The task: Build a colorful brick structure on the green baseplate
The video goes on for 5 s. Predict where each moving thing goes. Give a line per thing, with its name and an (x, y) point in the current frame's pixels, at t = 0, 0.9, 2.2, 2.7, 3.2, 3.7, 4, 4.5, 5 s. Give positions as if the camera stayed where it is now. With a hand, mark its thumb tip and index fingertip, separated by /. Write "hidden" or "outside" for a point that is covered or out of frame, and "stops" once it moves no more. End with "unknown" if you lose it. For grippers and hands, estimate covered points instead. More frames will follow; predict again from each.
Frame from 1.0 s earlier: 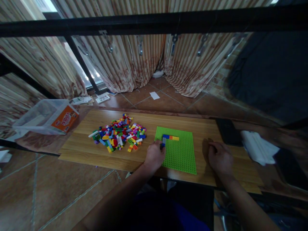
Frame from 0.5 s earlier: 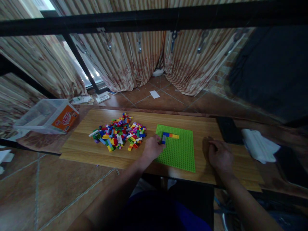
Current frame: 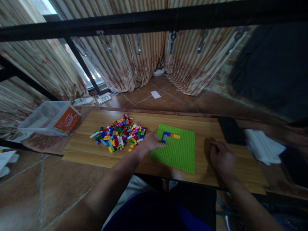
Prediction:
left hand: (164, 146)/(158, 149) (160, 152)/(161, 143) (163, 153)/(166, 145) (165, 158)/(165, 145) (167, 168)/(167, 154) (168, 168)/(168, 157) (168, 170)/(168, 156) (166, 168)/(166, 155) (166, 170)/(166, 154)
right hand: (213, 146)/(210, 144) (175, 141)/(171, 140) (167, 140)/(167, 139) (167, 141)/(167, 139) (140, 138)/(138, 133) (138, 138)/(137, 134) (139, 136)/(136, 135) (138, 138)/(136, 135) (139, 132)/(138, 129)

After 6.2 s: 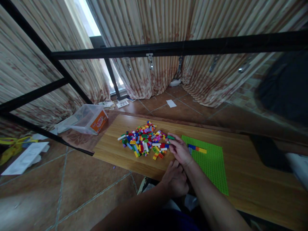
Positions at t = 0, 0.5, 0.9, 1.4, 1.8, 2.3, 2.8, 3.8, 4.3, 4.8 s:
dark green brick: (171, 137) (168, 139) (169, 137) (164, 134) (188, 148) (219, 161) (210, 156) (205, 154) stops
right hand: (169, 140)/(169, 134) (169, 138)/(167, 136) (171, 135)/(168, 138) (164, 131)/(162, 133) (191, 145)/(187, 146) (221, 161)/(218, 159) (205, 158)/(208, 154) (204, 156)/(205, 152) (203, 156)/(205, 153) (212, 151)/(211, 152)

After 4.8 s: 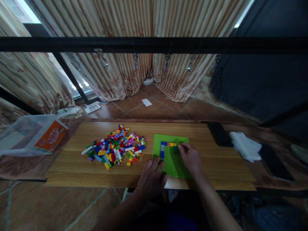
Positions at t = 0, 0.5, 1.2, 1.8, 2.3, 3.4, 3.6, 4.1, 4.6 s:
left hand: (165, 175)/(165, 163) (165, 176)/(165, 164) (165, 175)/(166, 164) (165, 175)/(165, 162) (172, 165)/(172, 153) (174, 156)/(175, 149) stops
right hand: (180, 145)/(180, 146) (177, 144)/(183, 140) (175, 144)/(180, 138) (188, 145)/(184, 142) (174, 151)/(177, 147) (179, 150)/(176, 148) (179, 148)/(177, 149) (177, 145)/(176, 148) (177, 145)/(176, 149)

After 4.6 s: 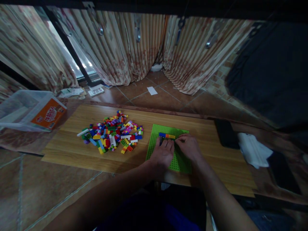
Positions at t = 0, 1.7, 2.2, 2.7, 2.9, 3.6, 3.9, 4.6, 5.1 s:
left hand: (171, 152)/(173, 143) (169, 144)/(169, 142) unknown
right hand: (176, 139)/(175, 143) (177, 143)/(174, 145) (178, 145)/(174, 146) (183, 134)/(179, 137) (181, 119)/(176, 119) (159, 127)/(161, 120) (159, 127)/(159, 122) (129, 152)/(129, 149) (125, 146)/(126, 143)

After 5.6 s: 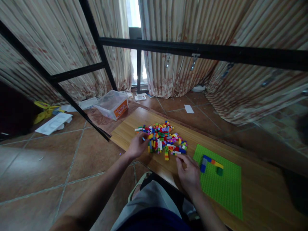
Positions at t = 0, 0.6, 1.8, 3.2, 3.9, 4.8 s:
blue brick: (145, 138) (181, 172) (222, 175) (220, 176) stops
yellow brick: (151, 136) (179, 169) (187, 168) hidden hidden hidden
left hand: (150, 140)/(150, 139) (181, 172)/(179, 169) (188, 172)/(187, 169) (217, 173)/(217, 179) (215, 172)/(215, 178) unknown
right hand: (178, 158)/(175, 156) (179, 175)/(177, 168) (222, 178)/(224, 176) (226, 176)/(221, 177) (225, 175)/(219, 176) (224, 180)/(220, 178)

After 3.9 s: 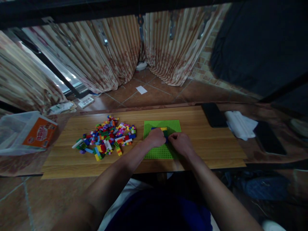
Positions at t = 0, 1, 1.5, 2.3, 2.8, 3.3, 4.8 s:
yellow brick: hidden hidden hidden (151, 146) (151, 149) (159, 146) (163, 142)
right hand: (170, 137)/(168, 140) (171, 141)/(169, 141) (170, 142)/(168, 142) (176, 134)/(174, 134) (197, 144)/(195, 141) stops

